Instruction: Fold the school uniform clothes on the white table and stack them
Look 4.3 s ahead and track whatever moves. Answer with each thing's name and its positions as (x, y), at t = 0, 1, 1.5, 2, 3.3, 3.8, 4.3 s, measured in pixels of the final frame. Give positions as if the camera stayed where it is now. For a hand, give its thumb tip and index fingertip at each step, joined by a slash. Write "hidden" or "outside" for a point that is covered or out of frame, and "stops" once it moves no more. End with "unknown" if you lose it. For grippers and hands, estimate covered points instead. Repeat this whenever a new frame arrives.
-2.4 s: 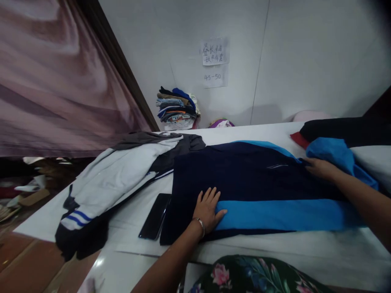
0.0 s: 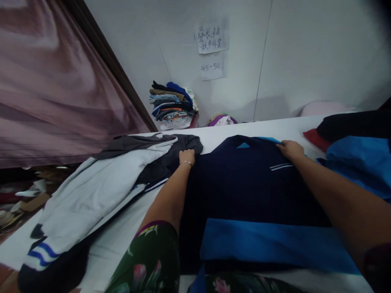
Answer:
left hand: (193, 155)/(193, 154) (213, 193)/(211, 180) (213, 202)/(212, 187) (214, 222)/(217, 208) (210, 210)/(212, 204) (224, 237)/(227, 223) (221, 222)/(222, 218)
right hand: (277, 145)/(280, 147) (292, 172)/(291, 161) (299, 186)/(294, 174) (380, 244)/(364, 217) (373, 231)/(356, 213) (374, 246)/(357, 224) (341, 216)/(328, 207)

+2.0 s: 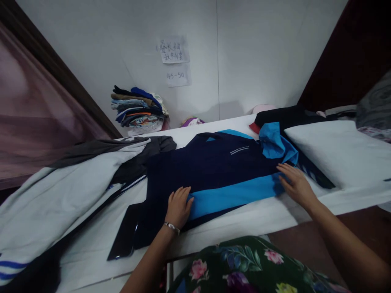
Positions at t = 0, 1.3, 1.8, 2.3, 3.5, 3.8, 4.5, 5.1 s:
left hand: (191, 198)/(192, 188) (187, 190)/(188, 186) (199, 205)/(200, 195) (196, 195)/(197, 194) (188, 220)/(206, 207) (200, 211)/(202, 198) (192, 187)/(192, 187) (182, 182)/(182, 181)
right hand: (280, 177)/(274, 166) (281, 175)/(274, 168) (280, 181)/(273, 172) (267, 171)/(262, 169) (293, 180)/(280, 173) (294, 181)/(281, 171) (271, 167)/(265, 167) (261, 170)/(259, 169)

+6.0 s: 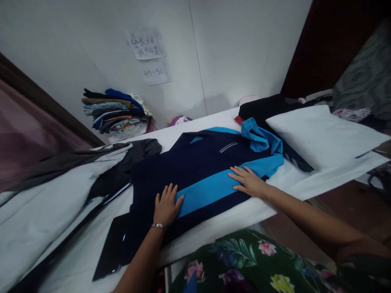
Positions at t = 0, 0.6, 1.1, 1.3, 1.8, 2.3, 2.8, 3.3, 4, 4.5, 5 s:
navy and bright blue school jacket: (206, 169) (207, 171) (211, 172) (211, 172) (209, 174) (207, 173) (209, 173) (208, 172) (213, 176) (213, 180) (214, 184)
left hand: (182, 197)/(177, 186) (182, 197)/(177, 187) (179, 199)/(171, 190) (177, 198)/(170, 190) (173, 192)/(164, 184) (189, 187)/(183, 179) (189, 188)/(183, 179) (189, 188)/(183, 178) (166, 169)/(164, 160) (153, 173)/(155, 171) (157, 197)/(162, 192)
right hand: (234, 188)/(227, 175) (240, 181)/(237, 169) (224, 191)/(218, 177) (225, 191)/(218, 177) (224, 191)/(218, 177) (214, 156)/(211, 151) (193, 140)/(190, 132) (191, 114)/(192, 118) (244, 150)/(247, 147) (258, 153)/(260, 146) (256, 174)/(258, 153)

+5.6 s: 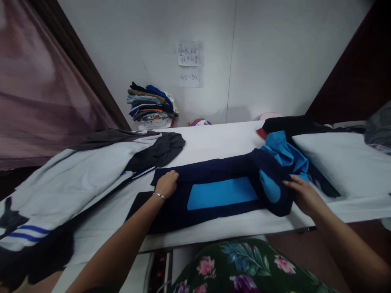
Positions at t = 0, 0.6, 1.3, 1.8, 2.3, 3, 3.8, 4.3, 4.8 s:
left hand: (174, 180)/(177, 180) (166, 169)/(161, 170) (159, 174)/(155, 172) (158, 184)/(155, 174) (153, 183)/(153, 173) (189, 182)/(186, 173) (262, 220)/(266, 200) (271, 209)/(285, 199) (233, 191)/(232, 195)
right hand: (285, 180)/(288, 178) (260, 152)/(265, 153) unknown

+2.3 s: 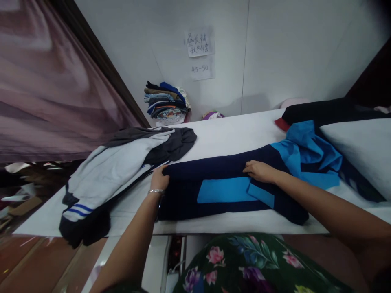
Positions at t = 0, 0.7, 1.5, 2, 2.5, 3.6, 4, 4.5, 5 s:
navy and bright blue school jacket: (237, 182) (236, 182) (234, 179) (233, 177) (246, 178) (240, 180) (243, 180) (235, 179) (233, 180)
left hand: (167, 176)/(167, 166) (200, 175)/(197, 167) (275, 218)/(281, 198) (286, 208)/(305, 198) (240, 188)/(239, 191) (210, 191)/(207, 180) (216, 215)/(214, 205) (191, 164)/(190, 164) (192, 166)/(189, 157)
right hand: (247, 172)/(242, 174) (249, 178)/(242, 175) (298, 164)/(284, 155) (298, 161)/(283, 157) (294, 158)/(285, 154) (289, 159)/(283, 158) (297, 154)/(291, 153) (279, 145)/(274, 140) (282, 143)/(272, 137)

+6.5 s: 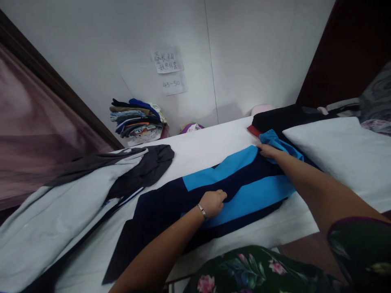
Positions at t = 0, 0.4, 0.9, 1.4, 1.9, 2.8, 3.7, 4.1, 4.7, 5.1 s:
left hand: (221, 202)/(226, 199) (226, 193)/(223, 187) (192, 175)/(185, 178) (192, 176)/(186, 177) (195, 176)/(189, 177) (202, 189)/(197, 181) (167, 200)/(162, 196) (160, 198)/(160, 198) (173, 193)/(166, 187) (197, 197)/(190, 187)

